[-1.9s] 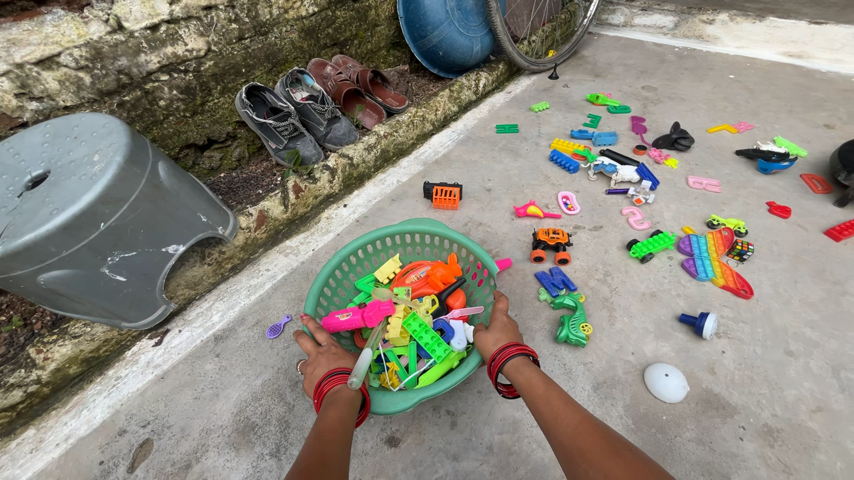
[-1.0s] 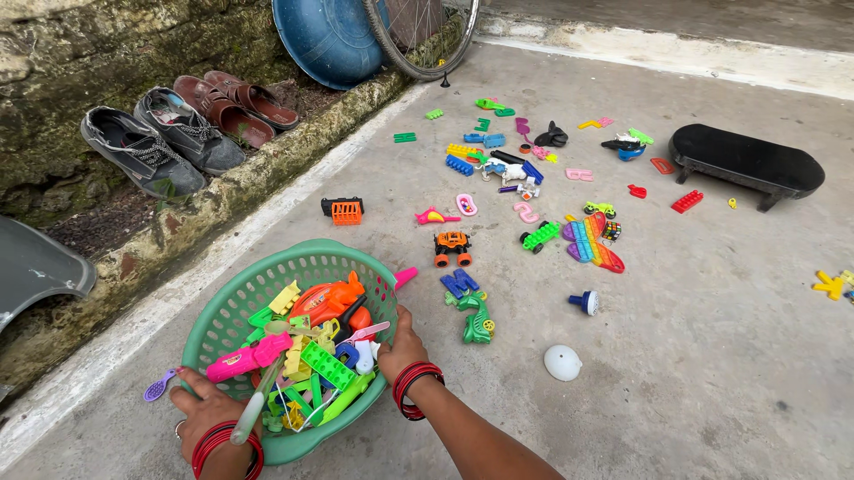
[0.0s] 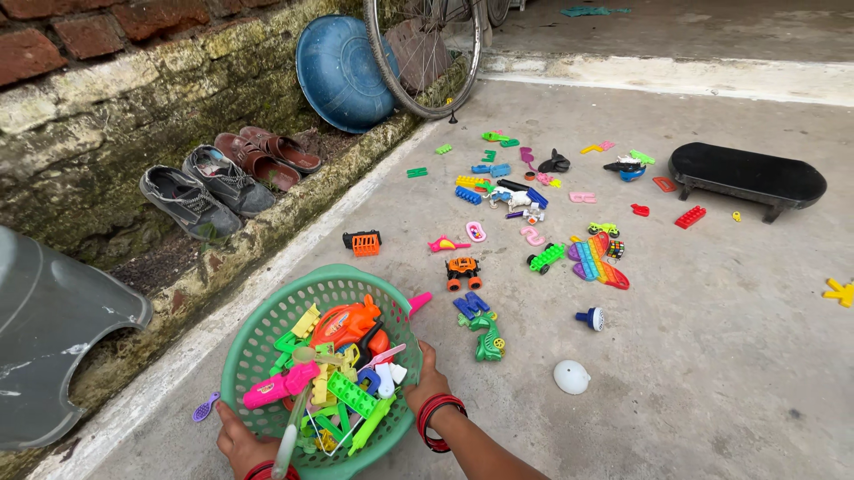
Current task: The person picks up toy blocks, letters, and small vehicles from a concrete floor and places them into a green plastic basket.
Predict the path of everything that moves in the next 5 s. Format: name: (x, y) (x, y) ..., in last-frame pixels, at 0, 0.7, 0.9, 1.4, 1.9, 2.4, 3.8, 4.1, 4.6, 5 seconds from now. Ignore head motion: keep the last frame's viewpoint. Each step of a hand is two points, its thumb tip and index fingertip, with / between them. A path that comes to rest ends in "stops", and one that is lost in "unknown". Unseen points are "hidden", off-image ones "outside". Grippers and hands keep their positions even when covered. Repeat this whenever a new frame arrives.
green plastic basket: (323, 371) (452, 416) (511, 410) (664, 373) outside outside outside outside outside outside
left hand: (278, 432)/(217, 405) (367, 441)/(332, 400) (421, 436)/(383, 391) (547, 393)/(509, 337) (695, 372)/(642, 302) (835, 437)/(758, 341) (790, 471)/(712, 377) outside/(738, 410) (799, 391)/(744, 325) (768, 346)/(723, 294)
right hand: (412, 389)/(423, 341) (544, 449)/(548, 402) (614, 445)/(616, 399) (815, 425)/(827, 371) outside outside outside outside outside outside

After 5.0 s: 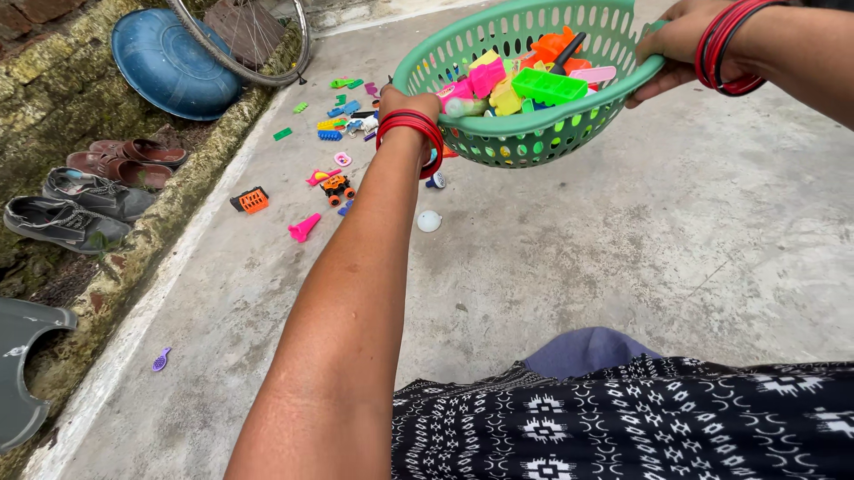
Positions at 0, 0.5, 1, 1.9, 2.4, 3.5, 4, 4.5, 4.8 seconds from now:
green plastic basket: (523, 84) (470, 81) (389, 110) (403, 117) (465, 99) (452, 130) (522, 138) (536, 133) (536, 133)
left hand: (428, 107)/(408, 90) (375, 77)/(359, 69) (293, 114)/(271, 104) (337, 140)/(319, 130) (407, 130)/(378, 113) (401, 156)/(376, 139) (469, 153)/(448, 144) (444, 172)/(432, 164) (426, 194)/(425, 194)
right hand: (636, 52)/(639, 66) (580, 53)/(583, 67) (489, 65)/(492, 77) (469, 100)/(472, 101) (525, 99)/(533, 92) (523, 136)/(532, 125) (586, 157)/(604, 145) (608, 188)/(602, 192) (482, 202)/(478, 209)

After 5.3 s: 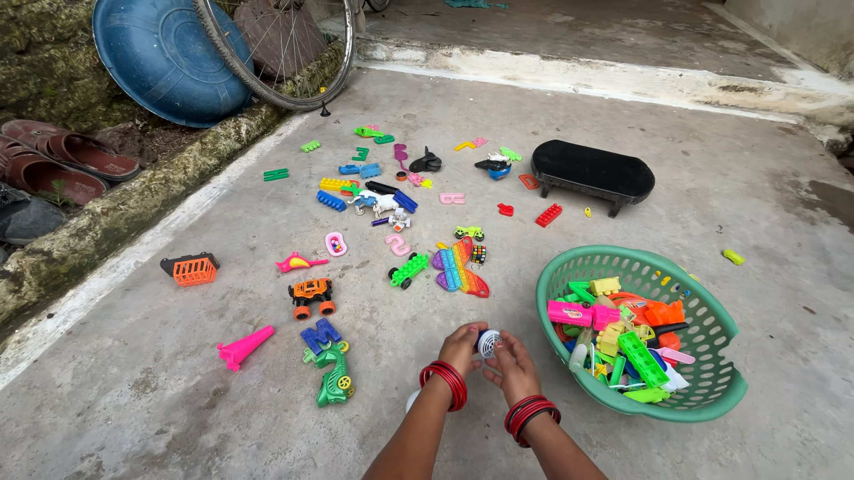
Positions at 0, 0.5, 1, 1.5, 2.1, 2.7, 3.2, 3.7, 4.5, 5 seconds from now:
green plastic basket: (639, 333) (639, 333) (639, 333) (639, 333) (639, 333) (639, 333) (639, 333) (639, 333) (637, 320) (669, 348)
blue and white bulb base: (487, 343) (647, 344) (663, 362) stops
white plastic dome: (412, 400) (412, 400) (412, 400) (459, 355) (627, 368) stops
green toy scooter: (334, 376) (334, 376) (334, 376) (334, 376) (334, 376) (335, 379) (380, 378) (531, 296) (558, 362) (558, 362)
left hand: (473, 326)/(487, 324) (558, 299)/(572, 301) (421, 361)/(420, 380) (450, 330)/(453, 335) (560, 298)/(557, 298) (333, 347)/(328, 353) (383, 343)/(388, 353) (499, 267)/(507, 269) (588, 368)/(556, 314) (617, 365)/(556, 309)
right hand: (500, 342)/(500, 333) (656, 335)/(677, 324) (461, 370)/(463, 357) (471, 347)/(475, 340) (644, 332)/(655, 312) (387, 397)/(395, 376) (394, 356)/(399, 358) (529, 292)/(533, 281) (676, 378)/(742, 364) (702, 405)/(754, 399)

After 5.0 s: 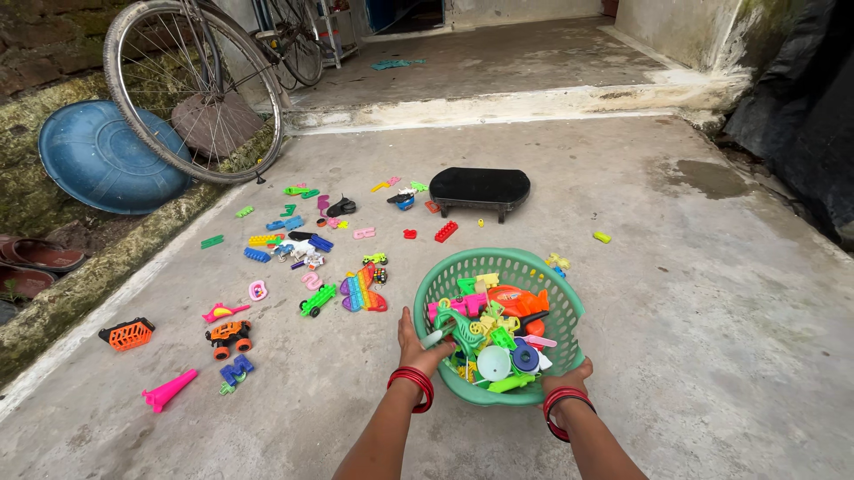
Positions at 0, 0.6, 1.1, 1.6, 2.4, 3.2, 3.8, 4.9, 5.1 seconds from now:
green plastic basket: (499, 325) (573, 383) (539, 356) (512, 292) (321, 284) (465, 314) (448, 316) (432, 323) (432, 323)
left hand: (453, 347)/(406, 310) (451, 310)/(465, 315) (393, 251)/(413, 257) (409, 227)/(423, 235) (238, 235)/(262, 243) (398, 275)/(411, 295) (357, 291)/(364, 300) (224, 367)/(229, 368) (242, 367)/(252, 372)
right hand: (539, 371)/(586, 358) (653, 407)/(686, 386) (640, 378)/(662, 364) (597, 323)/(600, 327) (391, 306)/(415, 295) (547, 361)/(576, 347) (515, 363)/(526, 369) (246, 392)/(274, 389) (253, 388)/(284, 383)

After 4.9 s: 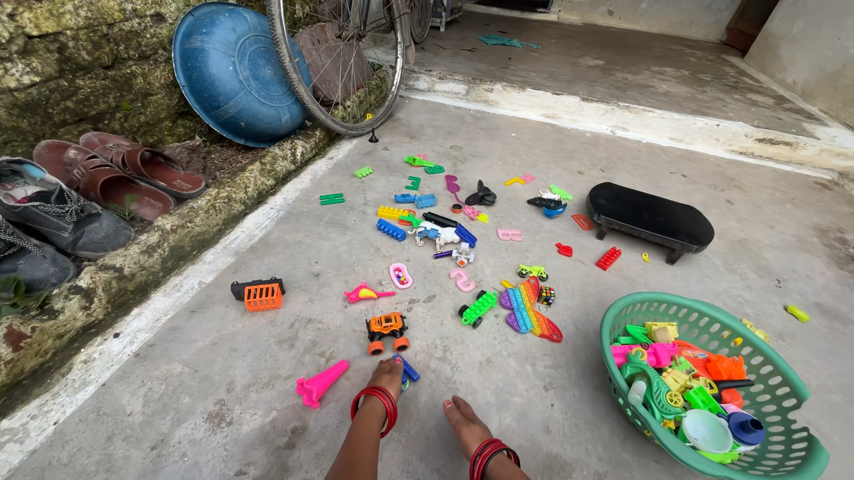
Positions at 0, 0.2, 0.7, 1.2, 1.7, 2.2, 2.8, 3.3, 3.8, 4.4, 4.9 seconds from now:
blue letter M: (407, 369) (438, 382) (485, 417) (655, 337) (733, 383) stops
small light green toy figure: (474, 426) (474, 426) (474, 426) (474, 426) (474, 426) (493, 428) (702, 363) (708, 369) (708, 369) (708, 369) hidden
pink cone-shaped toy: (319, 384) (319, 384) (319, 384) (319, 384) (319, 384) (319, 384) (319, 384) (319, 384) (353, 372) (590, 345) (692, 335)
left hand: (400, 357)/(393, 356) (423, 363)/(421, 367) (473, 376)/(470, 387) (555, 331)/(561, 332) (462, 375)/(457, 386) (472, 383)/(470, 402) (626, 315)/(627, 318) (409, 331)/(404, 339) (362, 389)/(358, 380) (564, 338)/(549, 324) (623, 343)/(596, 333)
right hand: (448, 398)/(457, 396) (451, 394)/(464, 390) (502, 400)/(492, 404) (662, 347)/(671, 330) (538, 406)/(527, 393) (496, 416)/(491, 414) (711, 356)/(709, 357) (553, 367)/(545, 358) (475, 408)/(466, 414) (621, 351)/(609, 345) (792, 381)/(779, 371)

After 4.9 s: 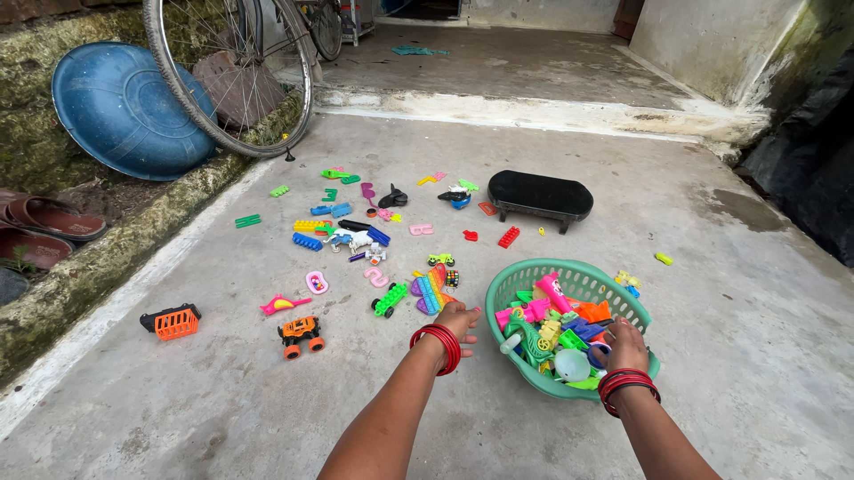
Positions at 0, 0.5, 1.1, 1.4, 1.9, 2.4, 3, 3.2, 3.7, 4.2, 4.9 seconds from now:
left hand: (480, 309)/(466, 306) (510, 296)/(495, 281) (434, 280)/(418, 240) (487, 293)/(475, 258) (500, 286)/(497, 261) (472, 272)/(472, 243) (265, 280)/(259, 254) (265, 299)/(261, 275) (289, 329)/(284, 305) (290, 325)/(288, 297) (238, 343)/(235, 313)
right hand: (619, 321)/(617, 316) (615, 329)/(612, 320) (485, 356)/(480, 315) (544, 352)/(542, 321) (597, 320)/(601, 299) (580, 310)/(588, 286) (363, 312)/(372, 284) (354, 329)/(364, 302) (377, 356)/(389, 331) (371, 363)/(384, 335) (322, 379)/(338, 351)

